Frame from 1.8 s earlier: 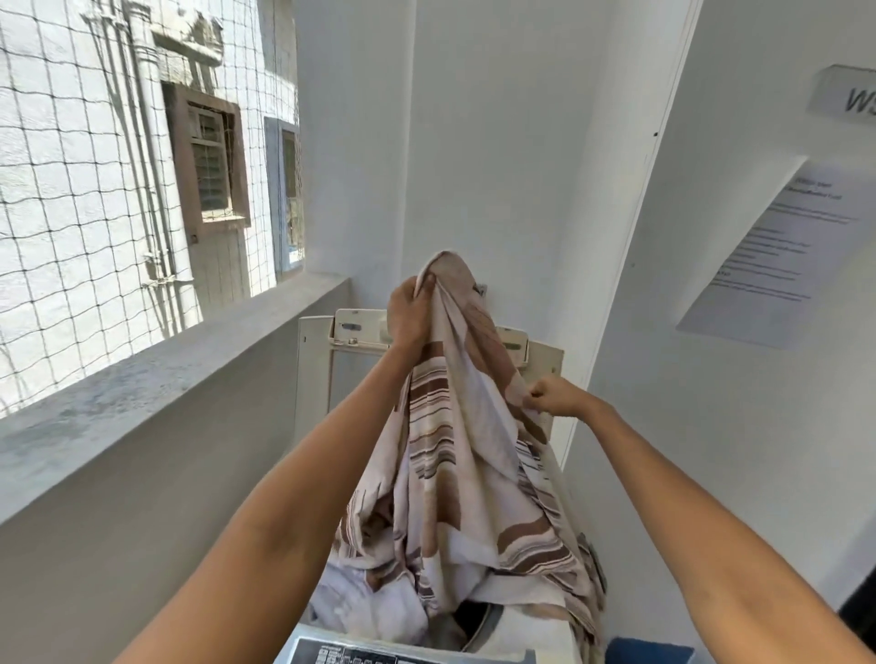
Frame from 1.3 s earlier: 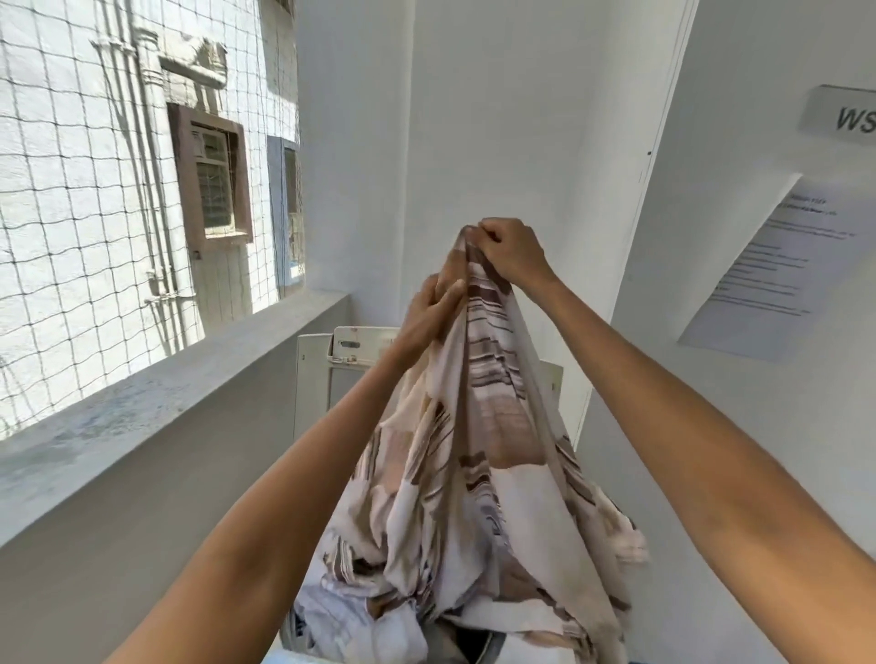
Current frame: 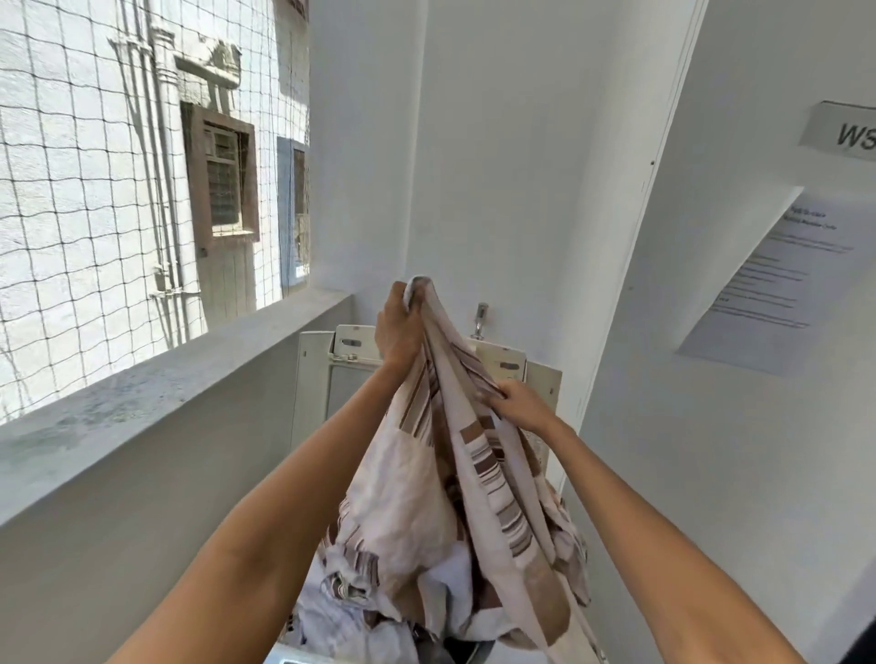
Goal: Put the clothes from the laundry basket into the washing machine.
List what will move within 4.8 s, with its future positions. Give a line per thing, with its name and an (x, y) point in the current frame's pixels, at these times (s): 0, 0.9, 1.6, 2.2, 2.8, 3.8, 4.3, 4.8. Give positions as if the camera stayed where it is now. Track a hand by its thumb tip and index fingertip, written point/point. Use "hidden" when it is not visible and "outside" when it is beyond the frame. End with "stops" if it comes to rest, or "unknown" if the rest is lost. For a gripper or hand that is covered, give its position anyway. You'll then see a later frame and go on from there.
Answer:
beige and brown patterned bedsheet: (445, 486) (434, 496) (450, 521) (454, 495) (449, 503) (440, 512) (438, 539) (402, 515)
left hand: (416, 288)/(411, 303) (363, 296)/(370, 297) (460, 346)/(455, 351) (462, 328)/(443, 306) (403, 332)/(401, 334) (393, 363)/(362, 335) (431, 412)/(436, 405) (390, 406)/(396, 399)
right hand: (474, 394)/(494, 411) (476, 403)/(502, 413) (469, 351)/(479, 359) (475, 276)/(498, 288) (491, 404)/(502, 415) (483, 377)/(501, 392) (460, 486)/(469, 447) (440, 439)/(424, 429)

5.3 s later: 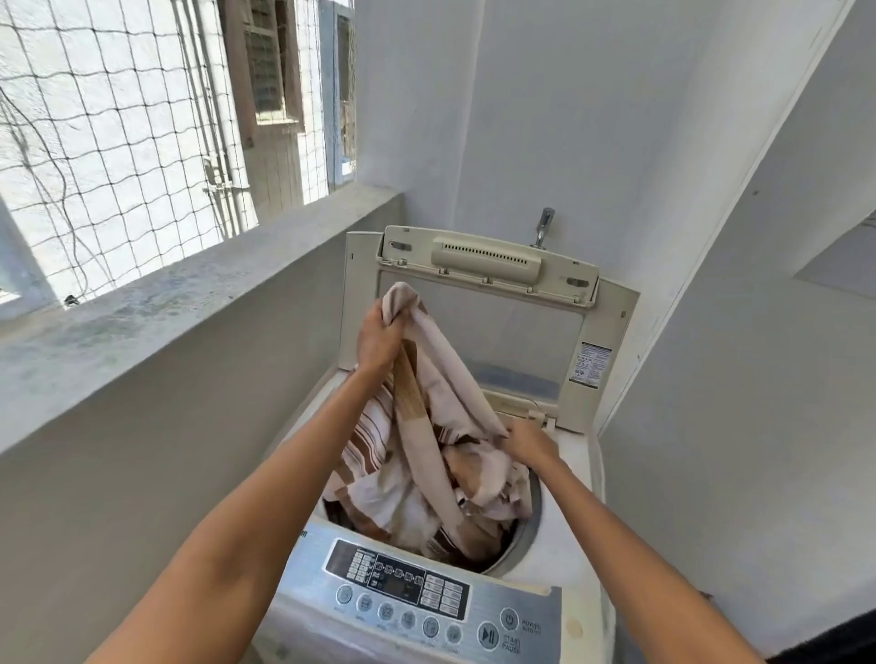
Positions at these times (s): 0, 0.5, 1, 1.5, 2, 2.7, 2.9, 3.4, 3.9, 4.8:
beige and brown patterned bedsheet: (424, 445) (472, 390) (480, 410) (459, 363) (438, 416) (427, 465) (418, 470) (414, 466) (415, 429) (435, 463)
left hand: (404, 313)/(400, 306) (487, 208)/(477, 206) (518, 240)/(518, 242) (419, 146)/(449, 168) (402, 242)/(390, 253) (421, 383)/(415, 380) (441, 394)/(440, 390) (340, 432)/(347, 432) (396, 315)/(410, 312) (395, 498)/(395, 477)
right hand: (490, 440)/(496, 435) (534, 183)/(555, 217) (513, 405)/(526, 362) (476, 303)/(466, 291) (556, 406)/(553, 414) (502, 425)/(495, 412) (452, 436)/(476, 377) (491, 417)/(496, 422) (447, 404)/(436, 403) (476, 421)/(493, 428)

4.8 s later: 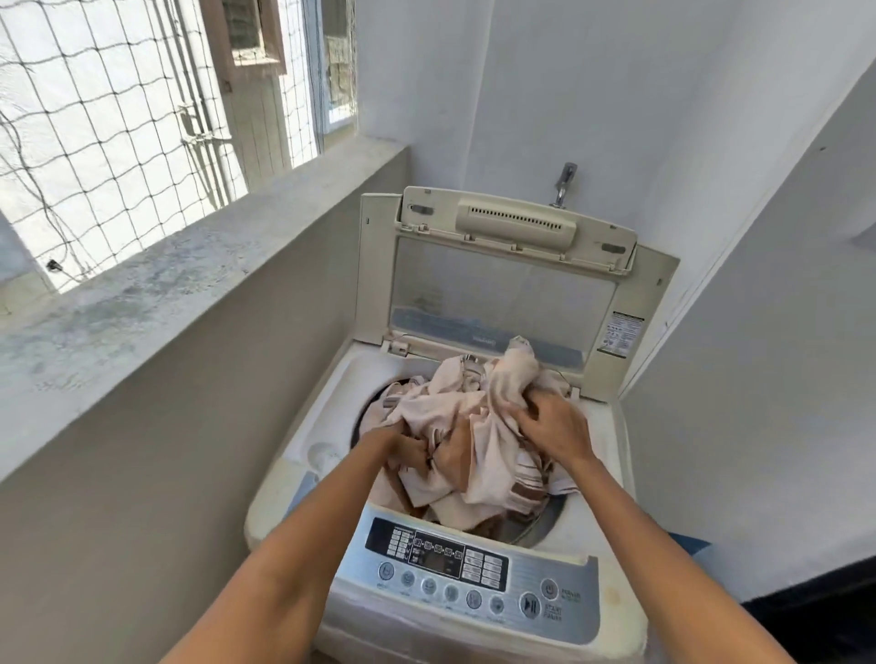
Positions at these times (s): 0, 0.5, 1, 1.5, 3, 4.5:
beige and brown patterned bedsheet: (465, 438) (463, 447) (457, 472) (456, 476) (460, 466) (457, 486)
left hand: (426, 473)/(422, 451) (467, 399)/(449, 356) (452, 486)/(441, 442) (458, 467)/(444, 425) (463, 484)/(465, 415) (475, 456)/(462, 431)
right hand: (509, 397)/(525, 402) (494, 381)/(511, 353) (456, 472)/(471, 448) (463, 447)/(475, 431) (492, 478)/(501, 427) (470, 452)/(473, 432)

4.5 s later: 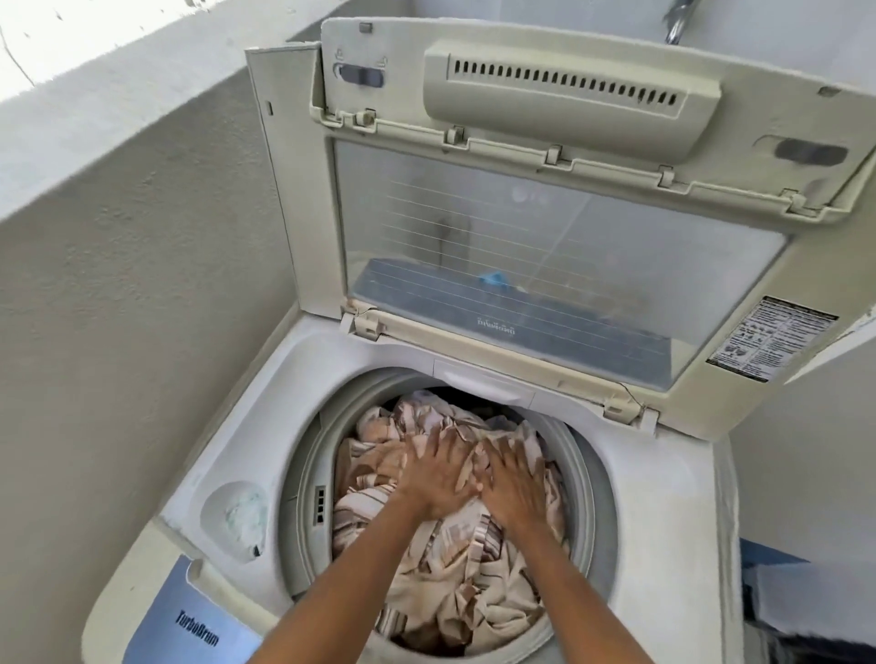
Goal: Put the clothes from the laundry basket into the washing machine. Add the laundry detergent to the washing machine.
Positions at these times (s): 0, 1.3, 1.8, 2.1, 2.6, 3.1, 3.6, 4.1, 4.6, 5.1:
beige and brown patterned bedsheet: (452, 520) (430, 532) stops
white detergent drawer: (482, 385) (482, 384) (481, 386) (481, 391) (481, 396) stops
left hand: (481, 480)/(469, 434) (428, 359)/(448, 364) (431, 357)/(456, 361) (425, 371)/(424, 379) (434, 385)/(435, 366) (430, 396)/(433, 377) (436, 416)/(432, 377) outside unknown
right hand: (477, 467)/(485, 434) (537, 395)/(523, 393) (525, 392)/(516, 406) (528, 408)/(535, 410) (527, 418)/(530, 400) (524, 423)/(528, 398) (509, 429)/(516, 399) unknown

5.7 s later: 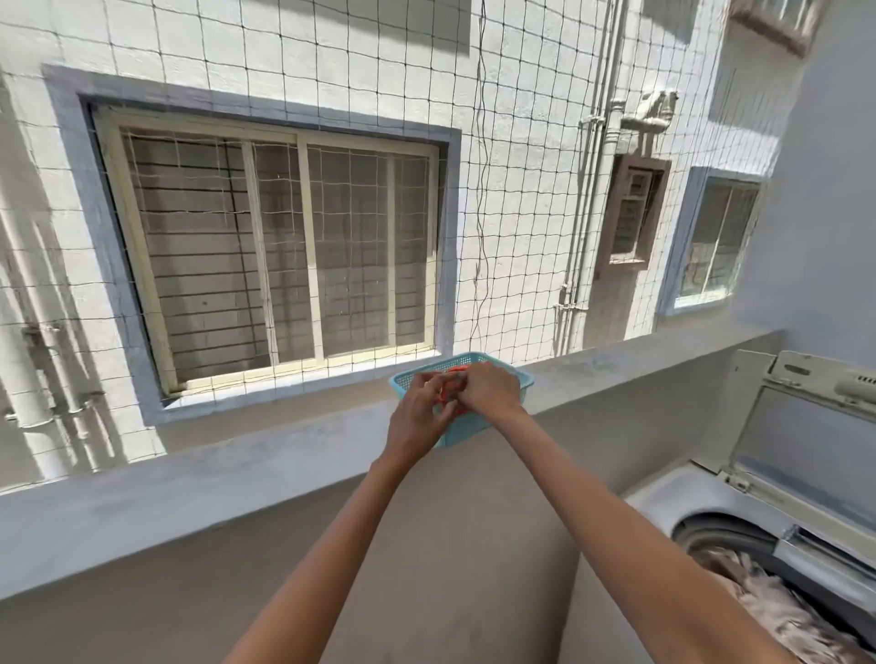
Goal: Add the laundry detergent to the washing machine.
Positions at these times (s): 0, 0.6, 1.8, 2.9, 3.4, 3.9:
pale green detergent scoop: hidden (489, 386) (772, 491) (840, 556) (850, 560) (836, 541)
left hand: (460, 399)/(455, 370) (471, 392)/(456, 366) (731, 472)/(727, 477) (785, 546)/(786, 524) (785, 547)/(787, 527) (781, 533)/(770, 512)
right hand: (455, 385)/(464, 382) (509, 385)/(515, 396) (789, 512)/(798, 519) (856, 566)/(864, 574) (868, 570)/(866, 580) (863, 564)/(851, 567)

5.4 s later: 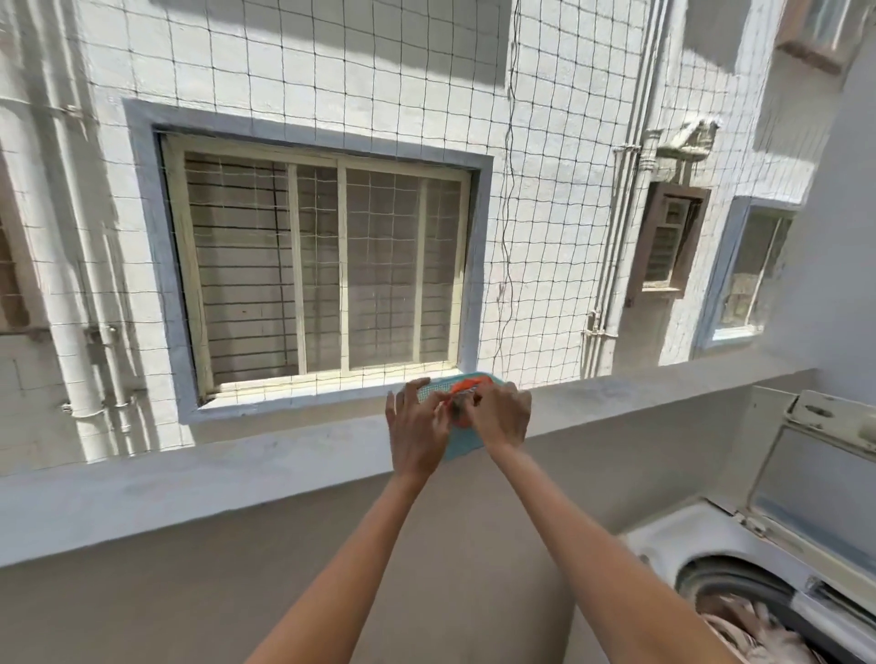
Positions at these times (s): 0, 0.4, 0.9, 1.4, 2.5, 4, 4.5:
pale green detergent scoop: hidden (461, 401) (500, 401) (663, 494) (874, 620) (872, 608) (807, 538)
left hand: (442, 407)/(445, 398) (434, 407)/(441, 394) (459, 403)/(466, 388) (641, 477)/(630, 454) (810, 599)/(802, 578) (814, 613)/(809, 590) (747, 528)/(738, 511)
right hand: (467, 391)/(475, 398) (476, 388)/(477, 401) (528, 399)/(531, 418) (677, 498)/(677, 516) outside outside (849, 556)/(824, 552)

